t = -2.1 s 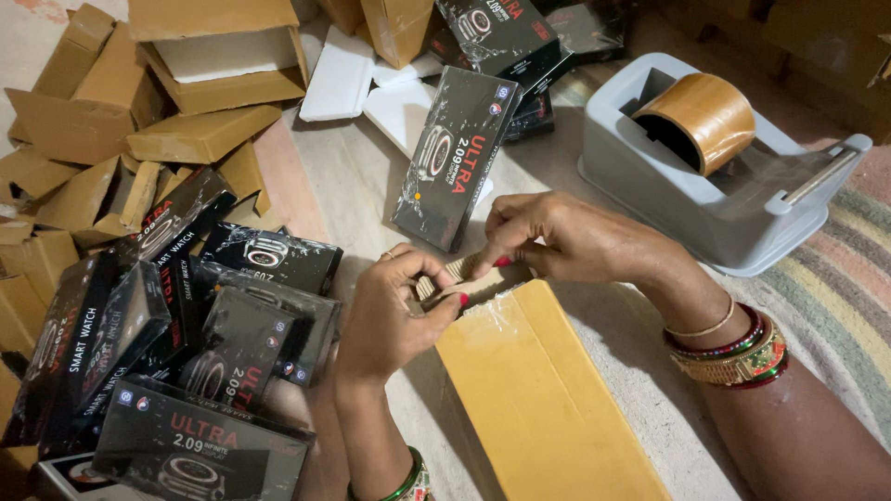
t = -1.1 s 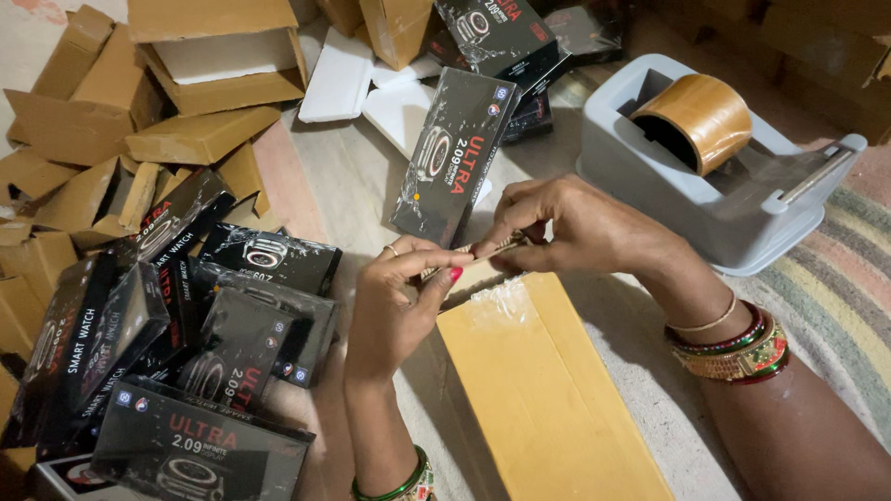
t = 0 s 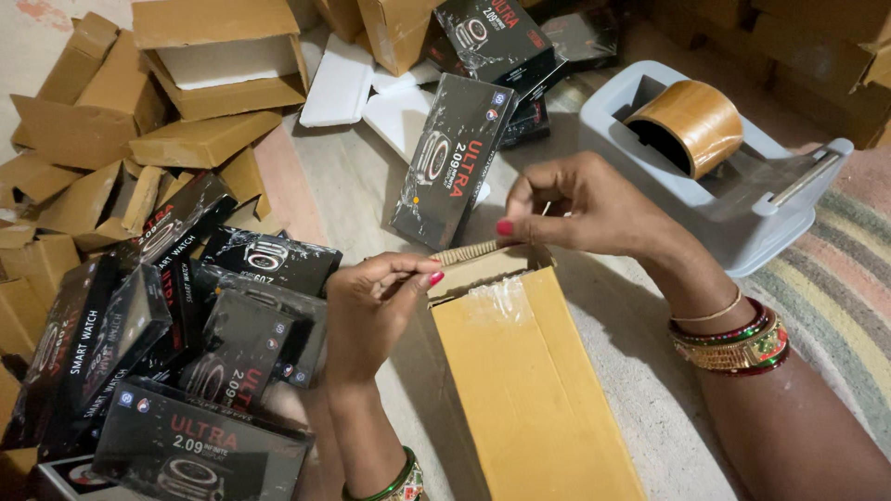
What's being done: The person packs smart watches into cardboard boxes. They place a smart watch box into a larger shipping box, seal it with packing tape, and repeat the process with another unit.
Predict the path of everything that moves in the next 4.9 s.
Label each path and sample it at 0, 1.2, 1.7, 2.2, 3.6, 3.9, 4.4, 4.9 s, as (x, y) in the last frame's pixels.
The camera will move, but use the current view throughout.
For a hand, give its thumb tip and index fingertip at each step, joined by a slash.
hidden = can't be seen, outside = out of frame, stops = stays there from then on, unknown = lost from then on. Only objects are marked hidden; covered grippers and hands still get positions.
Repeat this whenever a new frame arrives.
flat brown cardboard shipping box: (529, 387) (502, 394) (501, 396) (530, 394) (533, 391) (534, 394) (534, 395) (539, 408)
strip of clear tape: hidden hidden hidden hidden (777, 160) (814, 171) (800, 216) (634, 252)
left hand: (433, 274)/(436, 262) (431, 269)/(436, 255) (453, 267)/(436, 233) (506, 257)/(496, 250) (526, 260)/(521, 250) (525, 258)/(522, 248) (525, 258)/(522, 245) (522, 266)/(526, 255)
right hand: (506, 229)/(510, 231) (515, 268)/(492, 250) (502, 253)/(488, 243) (551, 253)/(576, 211) (815, 176)/(820, 184) (884, 159)/(887, 172) (829, 211)/(838, 209) (657, 261)/(665, 238)

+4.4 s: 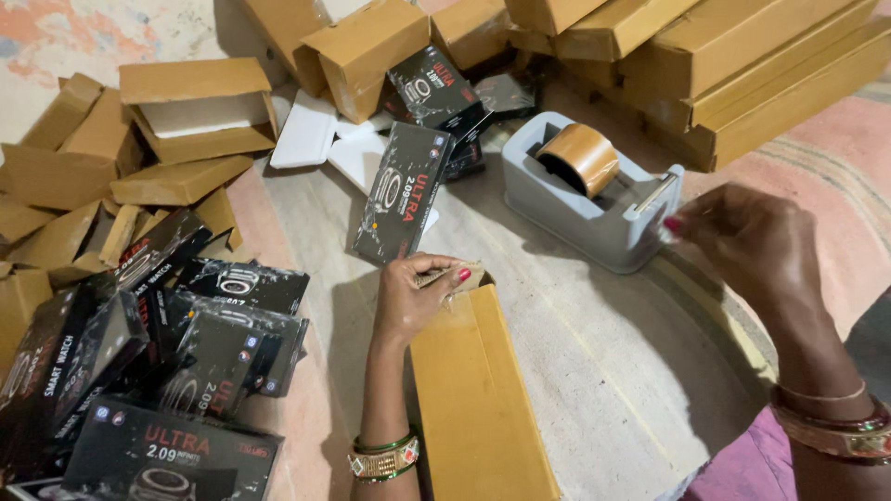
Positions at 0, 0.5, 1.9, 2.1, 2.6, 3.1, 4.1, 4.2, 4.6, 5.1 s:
strip of clear tape: (665, 230) (540, 259) (444, 275) hidden hidden hidden hidden hidden hidden hidden
left hand: (462, 274)/(460, 263) (461, 281)/(464, 272) (439, 269)/(442, 264) (442, 271)/(429, 243) (451, 279)/(453, 277) (449, 288)/(454, 281) (448, 288)/(455, 272) (441, 286)/(451, 266) (433, 292)/(446, 250) (421, 295)/(429, 273)
right hand: (683, 225)/(690, 223) (556, 265)/(561, 247) (461, 289)/(453, 269) (457, 282)/(447, 256) (477, 270)/(467, 266) (490, 272)/(492, 258) (487, 275)/(473, 251) (500, 272)/(479, 244) (647, 188)/(669, 157) (627, 177)/(625, 183)

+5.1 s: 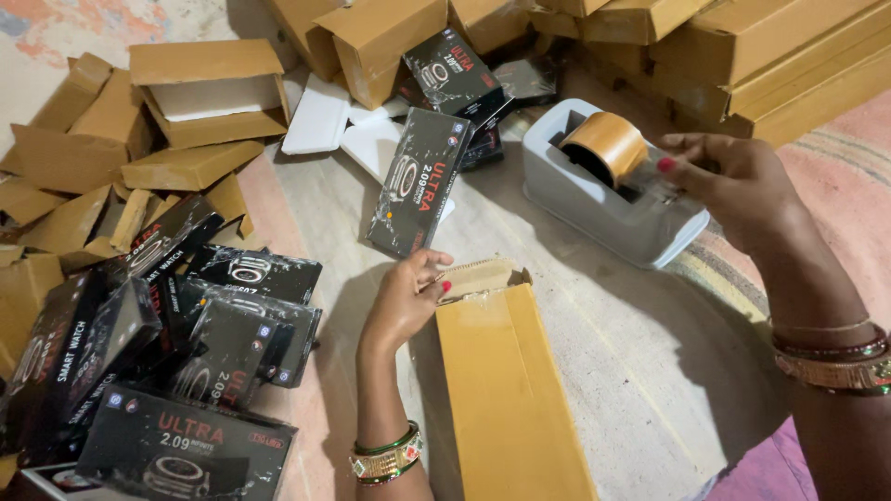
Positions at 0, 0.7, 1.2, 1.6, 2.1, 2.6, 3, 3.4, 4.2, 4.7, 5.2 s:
flat brown cardboard shipping box: (511, 392) (505, 388) (509, 386) (515, 394) (514, 405) (523, 413) (529, 417) stops
strip of clear tape: (654, 171) (700, 179) (708, 217) (701, 207) hidden hidden hidden hidden hidden hidden hidden
left hand: (440, 285)/(448, 263) (434, 267)/(438, 266) (434, 264)/(439, 259) (431, 270)/(434, 259) (437, 274)/(443, 269) (448, 275)/(457, 270) (459, 288)/(463, 275) (463, 277)/(471, 270) (455, 280)/(465, 255) (476, 284)/(484, 275) (477, 291)/(478, 291)
right hand: (667, 166)/(663, 173) (744, 182)/(751, 192) (733, 225)/(733, 223) (711, 209)/(733, 208) (779, 182)/(801, 193) (478, 294)/(487, 268) (477, 273)/(476, 257) (479, 285)/(524, 194) (500, 269)/(490, 255) (508, 278)/(489, 271) (504, 283)/(507, 281)

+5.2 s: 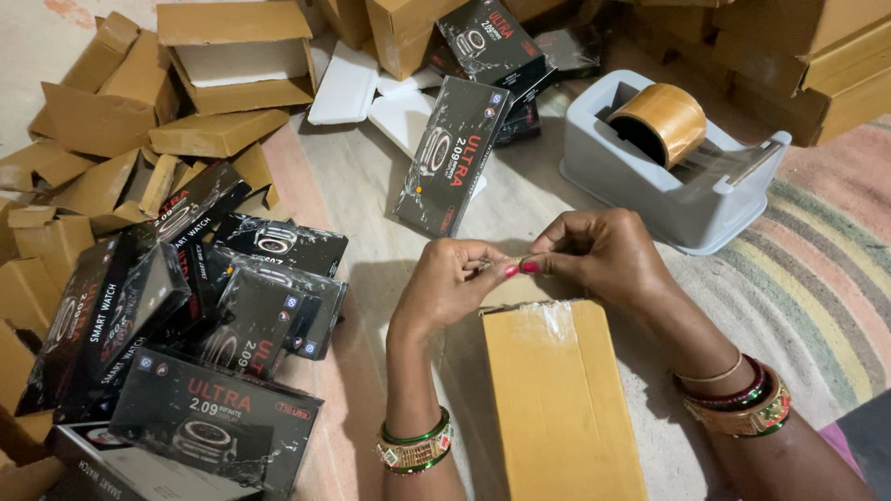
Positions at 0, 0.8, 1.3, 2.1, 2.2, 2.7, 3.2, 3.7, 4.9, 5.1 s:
flat brown cardboard shipping box: (561, 399) (542, 393) (552, 392) (495, 330) (495, 332) (416, 329) stops
left hand: (511, 269)/(511, 269) (486, 265)/(491, 263) (496, 263)/(511, 258) (499, 325)/(424, 259) (554, 367)/(435, 233) (465, 360)/(437, 234) (468, 358)/(438, 241) (465, 360)/(431, 250) (491, 345)/(476, 255) (490, 345)/(475, 256)
right hand: (540, 262)/(543, 260) (575, 221)/(556, 222) (554, 261)/(531, 252) (577, 218)/(583, 231) (557, 222)/(562, 232) (518, 213)/(519, 211) (476, 268)/(482, 265) (471, 272)/(476, 262) (548, 318)/(544, 313) (550, 326)/(556, 311)

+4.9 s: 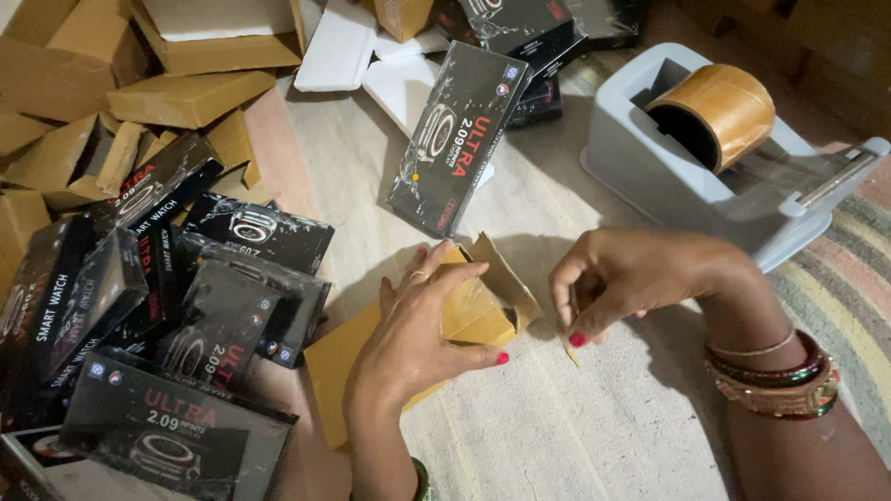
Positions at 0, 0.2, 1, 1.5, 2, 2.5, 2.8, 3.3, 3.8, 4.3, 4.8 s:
flat brown cardboard shipping box: (411, 344) (411, 341) (409, 344) (410, 345) (416, 343) (411, 341) (408, 342) (409, 344) (397, 320) (397, 323) (401, 328)
black ULTRA smart watch box: (457, 141) (457, 141) (457, 141) (479, 137) (620, 101) (590, 127) (568, 166) (547, 208) (471, 213) (452, 245) (462, 257)
left hand: (497, 368)/(485, 261) (496, 369)/(484, 262) (472, 277)/(467, 254) (528, 307)/(488, 271) (526, 323)/(484, 267) (535, 322)/(466, 255) (535, 324)/(455, 241) (526, 368)/(454, 225) (502, 298)/(389, 175) (495, 302)/(394, 183) (493, 304)/(436, 221)
right hand: (566, 348)/(561, 338) (566, 349)/(574, 330) (520, 155)/(549, 136) (513, 118)/(577, 41) (673, 88)/outside (635, 101)/(708, 33) (597, 133)/(673, 80) (589, 173)/(638, 116) (525, 203)/(562, 155) (497, 263)/(466, 242) (488, 271)/(458, 247)

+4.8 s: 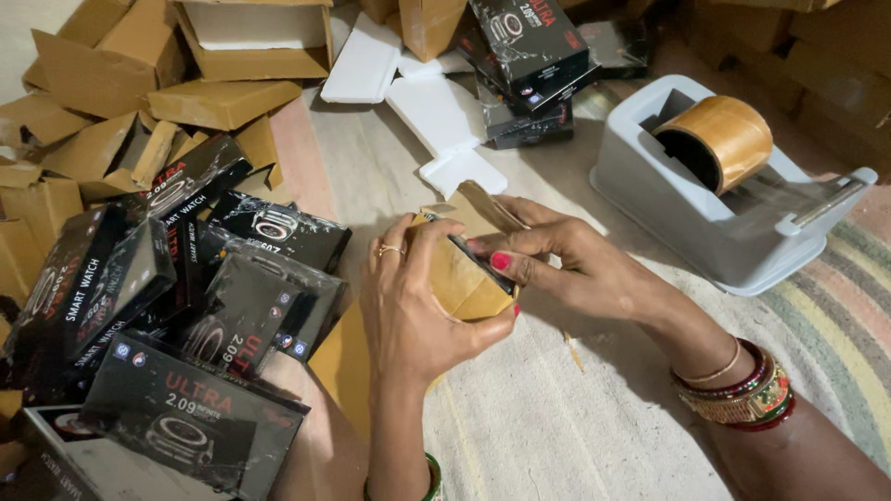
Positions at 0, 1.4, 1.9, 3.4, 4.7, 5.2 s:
flat brown cardboard shipping box: (418, 323) (520, 249) (493, 267) (501, 290) (501, 311) (507, 314)
black ULTRA smart watch box: (476, 260) (573, 155) (506, 176) hidden hidden hidden
left hand: (505, 304)/(456, 224) (617, 200)/(527, 62) (510, 197)/(472, 142) (492, 198)/(484, 173) (494, 209)/(493, 207) (505, 207)/(499, 210)
right hand: (501, 273)/(473, 251) (620, 144)/(612, 128) (585, 186)/(558, 123) (559, 212)/(545, 184) (794, 169)/(800, 196) (868, 174)/(884, 181)

